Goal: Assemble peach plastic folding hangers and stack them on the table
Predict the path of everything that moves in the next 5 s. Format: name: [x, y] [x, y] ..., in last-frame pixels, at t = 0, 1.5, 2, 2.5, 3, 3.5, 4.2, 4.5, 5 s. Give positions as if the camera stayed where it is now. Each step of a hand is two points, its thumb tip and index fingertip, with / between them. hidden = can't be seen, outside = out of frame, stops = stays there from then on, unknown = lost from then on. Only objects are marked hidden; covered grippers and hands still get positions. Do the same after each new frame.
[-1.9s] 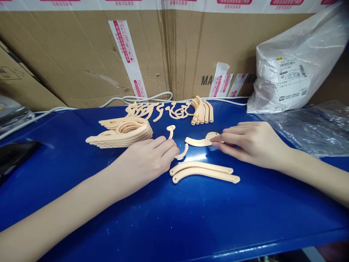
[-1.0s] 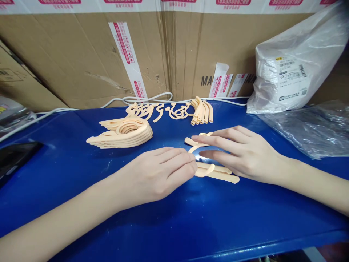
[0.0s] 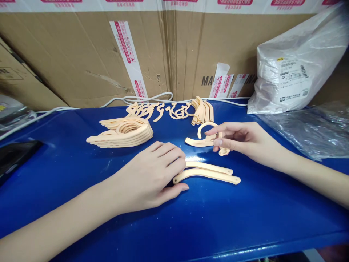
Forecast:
peach plastic hanger hook: [215, 130] [213, 130] [215, 128] [212, 126] [202, 123] [206, 122] [207, 126] [209, 125] [205, 125]
long peach hanger arm: [207, 173] [154, 164] [158, 161] [164, 160] [159, 158] [168, 156] [167, 153] stops
left hand: [188, 183]/[179, 177] [173, 131]/[171, 156] [182, 157]/[170, 168] [191, 163]/[184, 168] [177, 161]/[177, 165] [184, 160]/[178, 168] [186, 159]/[183, 159] [183, 157]/[181, 157] [184, 159]/[183, 161]
right hand: [213, 143]/[205, 137] [215, 147]/[208, 143] [215, 149]/[208, 144] [210, 146]/[205, 141] [197, 142]/[195, 138] [202, 141]/[197, 136] [201, 147]/[197, 144] [199, 145]/[198, 145] [200, 145]/[199, 147]

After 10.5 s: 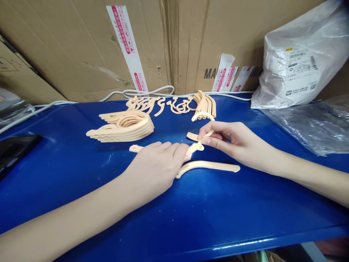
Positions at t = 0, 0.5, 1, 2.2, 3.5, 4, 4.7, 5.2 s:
peach plastic hanger hook: [211, 120] [202, 113] [182, 123] [187, 131] [188, 130] [188, 126] [195, 129] [198, 134]
long peach hanger arm: [165, 153] [166, 158] [159, 167] [158, 170] [160, 174] [160, 173] [169, 169] [150, 169]
long peach hanger arm: [207, 164] [207, 164] [203, 157] [207, 158] [207, 159] [206, 160] [212, 162] [211, 162]
left hand: [189, 157]/[181, 156] [185, 155]/[183, 158] [188, 145]/[187, 159] [186, 144]/[192, 154] [188, 152]/[194, 154] [186, 151]/[195, 151] [190, 152]/[191, 173] [189, 160]/[183, 177]
right hand: [201, 140]/[201, 142] [205, 146]/[189, 132] [199, 159]/[197, 157] [198, 164]/[200, 154] [197, 165]/[210, 160] [198, 165]/[205, 161] [200, 166]/[213, 165] [198, 169]/[212, 167]

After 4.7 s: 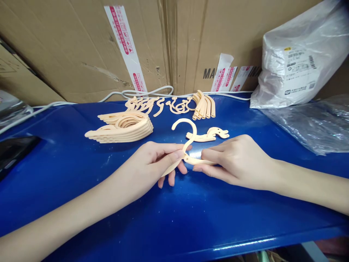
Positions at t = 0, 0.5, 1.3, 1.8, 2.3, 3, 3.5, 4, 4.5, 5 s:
peach plastic hanger hook: [193, 130] [196, 134] [198, 136] [197, 137] [200, 129] [218, 125] [222, 124] [218, 132] [214, 129] [218, 124]
long peach hanger arm: [166, 170] [147, 171] [146, 166] [149, 166] [191, 170] [223, 154] [230, 154] [229, 154] [226, 154] [221, 149]
long peach hanger arm: [210, 162] [209, 162] [209, 140] [204, 139] [207, 119] [220, 114] [225, 118] [220, 127] [217, 124] [220, 121]
curved peach clip piece: [203, 138] [203, 138] [203, 138] [203, 138] [203, 138] [205, 137] [189, 139] [177, 144] [173, 144] [174, 143]
small peach S-shaped clip: [219, 132] [219, 132] [219, 132] [219, 132] [219, 132] [219, 132] [202, 131] [188, 134] [183, 137] [184, 136]
left hand: [188, 153]/[189, 174] [187, 161]/[181, 178] [189, 167]/[174, 176] [189, 169]/[178, 179] [191, 175]/[191, 170] [200, 170]/[200, 141] [192, 160]/[179, 145] [183, 155]/[184, 137] [176, 147]/[175, 145] [173, 145]/[175, 143]
right hand: [198, 167]/[211, 166] [196, 170]/[210, 167] [202, 161]/[208, 151] [202, 161]/[193, 148] [210, 134]/[213, 137] [228, 123]/[225, 127] [238, 125]/[228, 128] [234, 126]/[226, 130] [221, 168]/[219, 155] [210, 155]/[220, 158]

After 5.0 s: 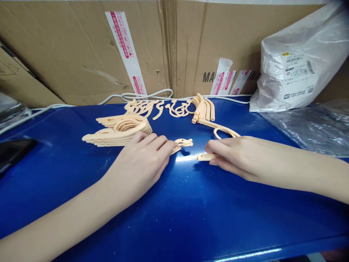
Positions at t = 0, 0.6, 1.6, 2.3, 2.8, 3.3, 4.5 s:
peach plastic hanger hook: [218, 131] [216, 126] [208, 133] [208, 135] [205, 139] [204, 139] [197, 140]
long peach hanger arm: [221, 156] [216, 158] [214, 158] [213, 161] [211, 161] [211, 160] [202, 170]
long peach hanger arm: [220, 127] [225, 121] [213, 126] [212, 127] [209, 133] [208, 134] [199, 133]
curved peach clip piece: [172, 150] [169, 155] [180, 160] [182, 166] [179, 167] [179, 168] [165, 174]
left hand: [171, 152]/[173, 149] [158, 143]/[174, 135] [182, 163]/[176, 168] [192, 173]/[173, 172] [187, 170]/[165, 171] [186, 167]/[168, 172] [180, 170]/[174, 191]
right hand: [210, 163]/[221, 166] [201, 167]/[203, 161] [201, 165]/[197, 158] [201, 170]/[197, 162] [201, 170]/[195, 165] [201, 169]/[195, 166] [205, 163]/[201, 155]

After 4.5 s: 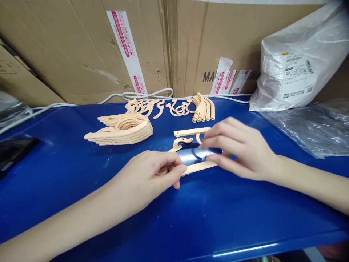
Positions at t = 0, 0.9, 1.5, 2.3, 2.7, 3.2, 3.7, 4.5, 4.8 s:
peach plastic hanger hook: [198, 137] [200, 138] [202, 131] [199, 134] [201, 132] [206, 125] [203, 131] [199, 138] [198, 140]
long peach hanger arm: [204, 165] [211, 169] [210, 162] [208, 172] [208, 165] [208, 162] [206, 167] stops
long peach hanger arm: [201, 130] [204, 132] [204, 124] [205, 128] [207, 127] [213, 119] [211, 126] [205, 131] [204, 132]
curved peach clip piece: [169, 169] [172, 155] [184, 138] [187, 147] [188, 143] [196, 142] [203, 155] [202, 161] [197, 164]
left hand: [183, 166]/[177, 186] [176, 182]/[176, 185] [177, 161]/[188, 161] [184, 181]/[186, 177] [180, 168]/[187, 167] [181, 167]/[192, 165] [179, 171]/[194, 170] [184, 166]/[190, 162] [185, 168]/[186, 169]
right hand: [206, 158]/[202, 151] [212, 133]/[207, 132] [214, 128]/[207, 124] [210, 132]/[204, 126] [213, 131]/[206, 126] [220, 125]/[214, 119] [216, 131]/[208, 125] [211, 137]/[203, 130] [211, 138]/[201, 130]

